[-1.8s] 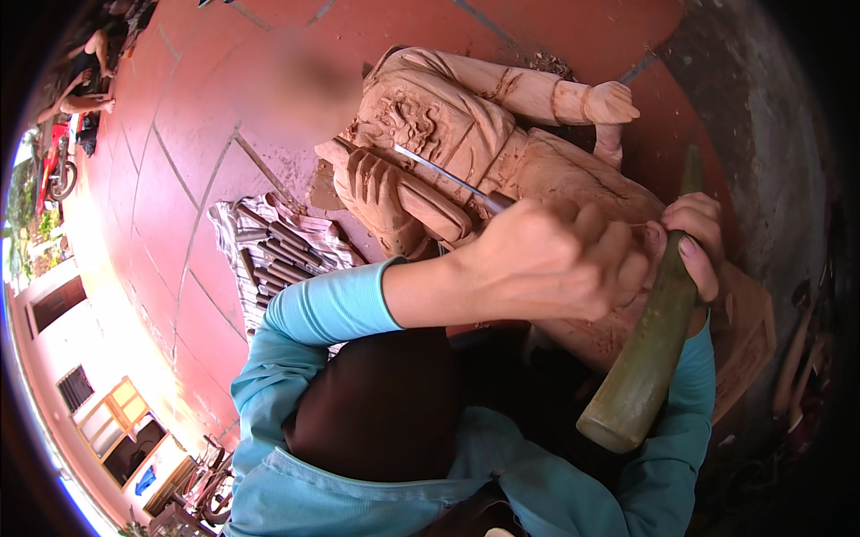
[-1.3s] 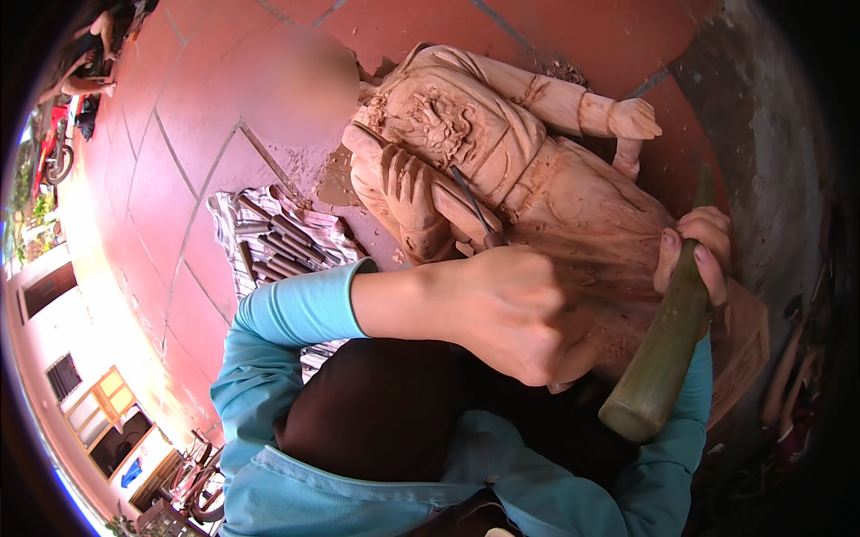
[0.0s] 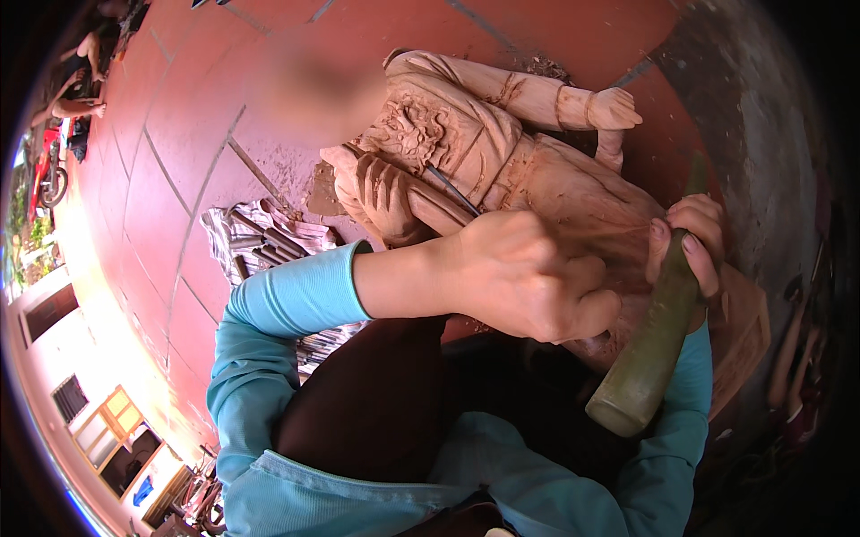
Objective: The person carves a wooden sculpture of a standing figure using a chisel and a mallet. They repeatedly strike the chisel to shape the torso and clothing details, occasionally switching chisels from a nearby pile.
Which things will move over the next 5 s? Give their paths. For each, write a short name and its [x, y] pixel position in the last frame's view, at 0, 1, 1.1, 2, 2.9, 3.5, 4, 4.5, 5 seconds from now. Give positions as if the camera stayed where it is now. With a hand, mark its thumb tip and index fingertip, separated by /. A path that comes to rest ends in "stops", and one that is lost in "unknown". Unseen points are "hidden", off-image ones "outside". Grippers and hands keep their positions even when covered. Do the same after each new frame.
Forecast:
green club mallet: [664, 326] [657, 315] [654, 312] [648, 318] [656, 309] [669, 297] [674, 280] [661, 242] [683, 132]
narrow chisel with dark wooden handle: [486, 223] [492, 205] [484, 224] [405, 70] [297, 195] [266, 124] [292, 63] [248, 80] [279, 319]
left hand: [578, 318]/[565, 290] [617, 264]/[582, 259] [596, 299]/[561, 309] [515, 36]/[476, 78] [113, 113]/[142, 166] [374, 118]/[355, 62] [365, 28]/[331, 30] [277, 58]/[257, 57] [285, 315]/[264, 306]
right hand: [652, 215]/[682, 238] [651, 215]/[676, 235] [647, 214]/[674, 232] [638, 210]/[673, 225] [645, 209]/[677, 229] [652, 213]/[682, 225] [650, 207]/[676, 197] [642, 200]/[673, 168] [656, 149]/[677, 124]

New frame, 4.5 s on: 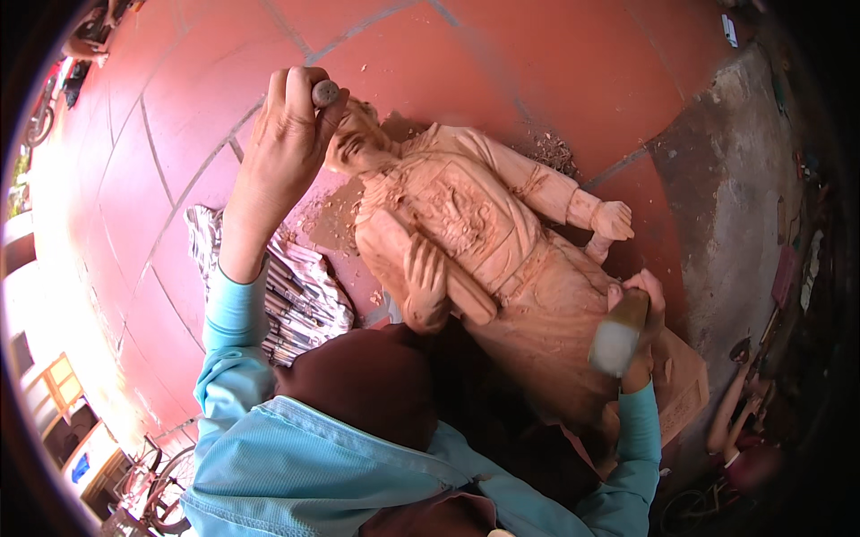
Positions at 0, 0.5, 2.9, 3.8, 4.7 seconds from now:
green club mallet: [623, 325] [662, 238] [634, 251] [653, 328] [674, 416]
narrow chisel with dark wooden handle: [306, 110] [250, 328] hidden hidden hidden
flared chisel with reddish wooden handle: hidden hidden [168, 202] [494, 298] [501, 274]
left hand: [342, 96]/[322, 87] [258, 326]/[237, 313] [157, 206]/[193, 157] [517, 386]/[515, 369] [588, 362]/[543, 352]
right hand: [614, 288]/[646, 272] [635, 248]/[658, 228] [624, 265]/[646, 257] [643, 294]/[669, 275] [688, 326]/[717, 348]

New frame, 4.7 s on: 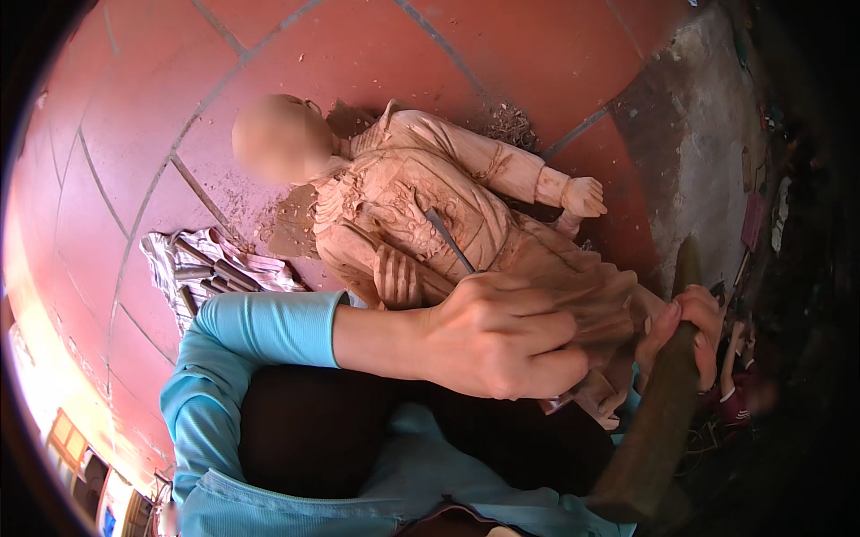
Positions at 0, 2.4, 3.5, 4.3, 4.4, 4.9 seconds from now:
green club mallet: [665, 396] [655, 270] [640, 369] [628, 391] [625, 388] [642, 402]
flared chisel with reddish wooden handle: [481, 279] [500, 214] [487, 281] [469, 298] [472, 283] [458, 264]
left hand: [579, 356]/[535, 356] [602, 245]/[597, 234] [574, 360]/[537, 347] [561, 363]/[532, 364] [561, 362]/[534, 362] [548, 348]/[523, 333]
right hand: [673, 305]/[704, 334] [652, 205]/[657, 217] [631, 272]/[664, 289] [653, 286]/[674, 312] [650, 288]/[674, 317] [665, 288]/[689, 313]

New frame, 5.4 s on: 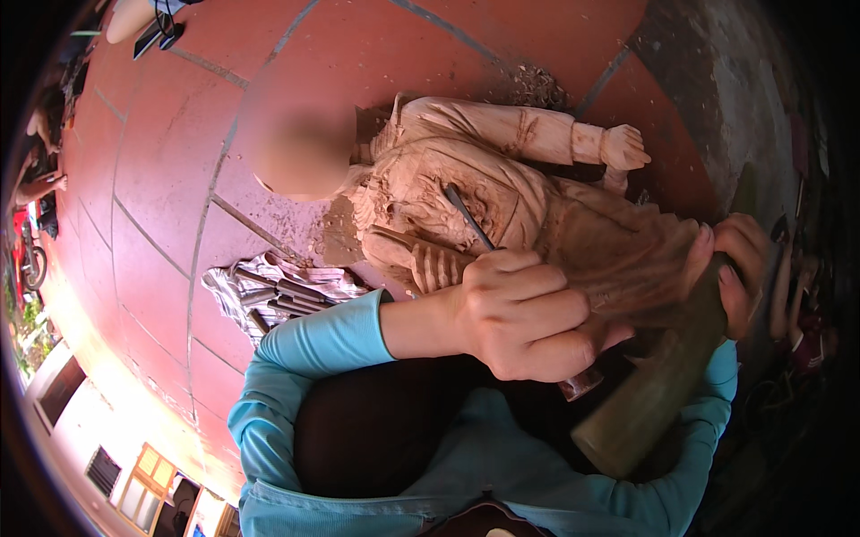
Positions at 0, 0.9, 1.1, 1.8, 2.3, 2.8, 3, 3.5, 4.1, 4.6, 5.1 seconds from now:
green club mallet: [679, 352] [722, 289] [731, 304] [756, 265] [744, 214] [723, 232] [722, 234] [739, 311] [707, 387] [679, 375] [683, 363]
flared chisel with reddish wooden handle: [499, 258] [527, 219] [530, 219] [516, 199] [538, 208] [519, 190] [518, 192] [495, 284] [495, 277] [495, 281] [495, 271]
left hand: [604, 320]/[576, 320] [615, 250]/[622, 247] [620, 259]/[630, 246] [633, 224]/[627, 207] [638, 231]/[639, 225] [634, 205]/[636, 180] [636, 220]/[633, 206] [617, 354]/[555, 361] [595, 327]/[542, 347] [586, 318]/[542, 341] [592, 304]/[556, 329]
right hand: [703, 229]/[723, 264] [686, 189]/[717, 189] [697, 198]/[729, 202] [697, 177]/[710, 176] [691, 162]/[694, 173] [694, 170]/[709, 165] [692, 172]/[700, 175] [692, 214]/[715, 213] [718, 256]/[751, 303] [714, 251]/[721, 303] [715, 243]/[722, 300]

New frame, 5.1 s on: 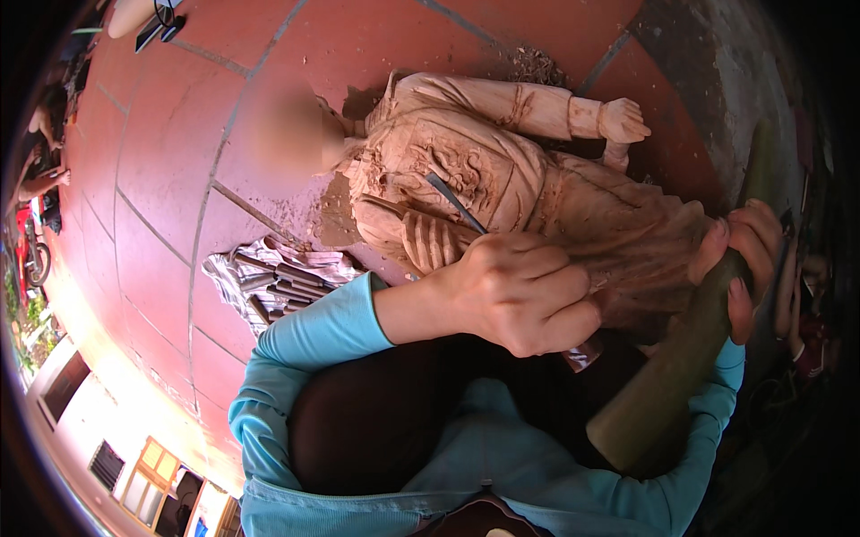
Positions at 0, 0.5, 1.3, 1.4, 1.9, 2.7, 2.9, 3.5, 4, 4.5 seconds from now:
green club mallet: [692, 342] [689, 342] [700, 366] [673, 334] [676, 332] [675, 359] [660, 373] [599, 387] [622, 387] [616, 408]
flared chisel with reddish wooden handle: [490, 240] [497, 253] [488, 246] [487, 238] [493, 240] [476, 253] [463, 257] [439, 255] stops
left hand: [594, 277]/[555, 302] [596, 296]/[557, 321] [576, 306]/[559, 313] [582, 296]/[551, 309] [578, 295]/[577, 299] [546, 332]/[542, 329] [528, 344]/[514, 338] [468, 362]/[462, 345] [492, 355]/[471, 348] [477, 361]/[462, 349]
right hand: [722, 216]/[732, 271] [720, 215]/[736, 269] [723, 230]/[747, 293] [719, 217]/[734, 267] [718, 215]/[725, 261] [719, 243]/[708, 322] [715, 255]/[686, 342] [691, 285]/[607, 385] [690, 267]/[629, 373] [684, 275]/[625, 386]

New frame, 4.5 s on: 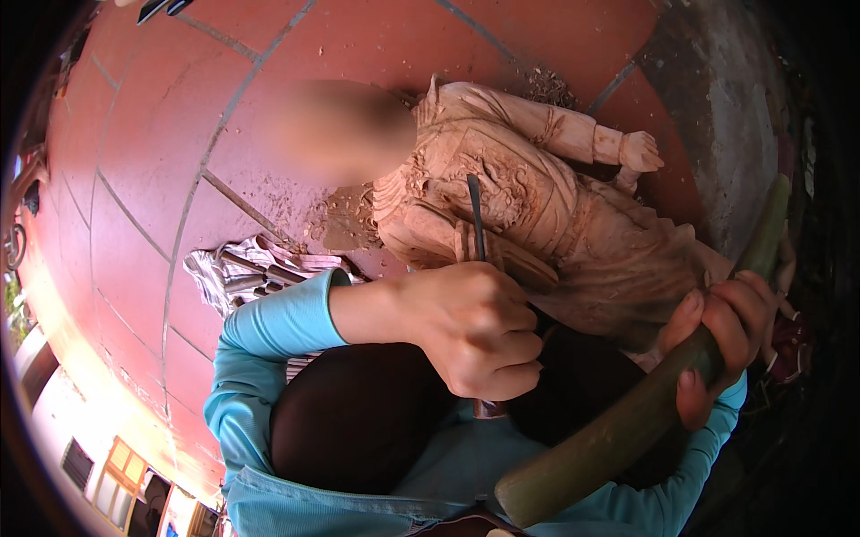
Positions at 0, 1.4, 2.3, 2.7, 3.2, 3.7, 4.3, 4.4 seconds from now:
green club mallet: [658, 396] [741, 163] [764, 164] [772, 201] [771, 208] [770, 202] stops
flared chisel with reddish wooden handle: [481, 267] [394, 85] [532, 85] [551, 207] [547, 218] [488, 58] [417, 182] [402, 187]
left hand: [520, 368]/[505, 357] [382, 9]/[431, 46] [596, 64]/[564, 54] [642, 270]/[643, 253] [648, 289]/[643, 270] [545, 34]/outside [523, 106]/[500, 52] [516, 113]/[494, 59]
right hand: [702, 289]/[676, 374] [696, 188]/[711, 166] [700, 184]/[709, 172] [706, 199]/[720, 185] [706, 205]/[721, 192] [706, 199]/[719, 185] [700, 198]/[711, 188] [700, 199]/[710, 188]

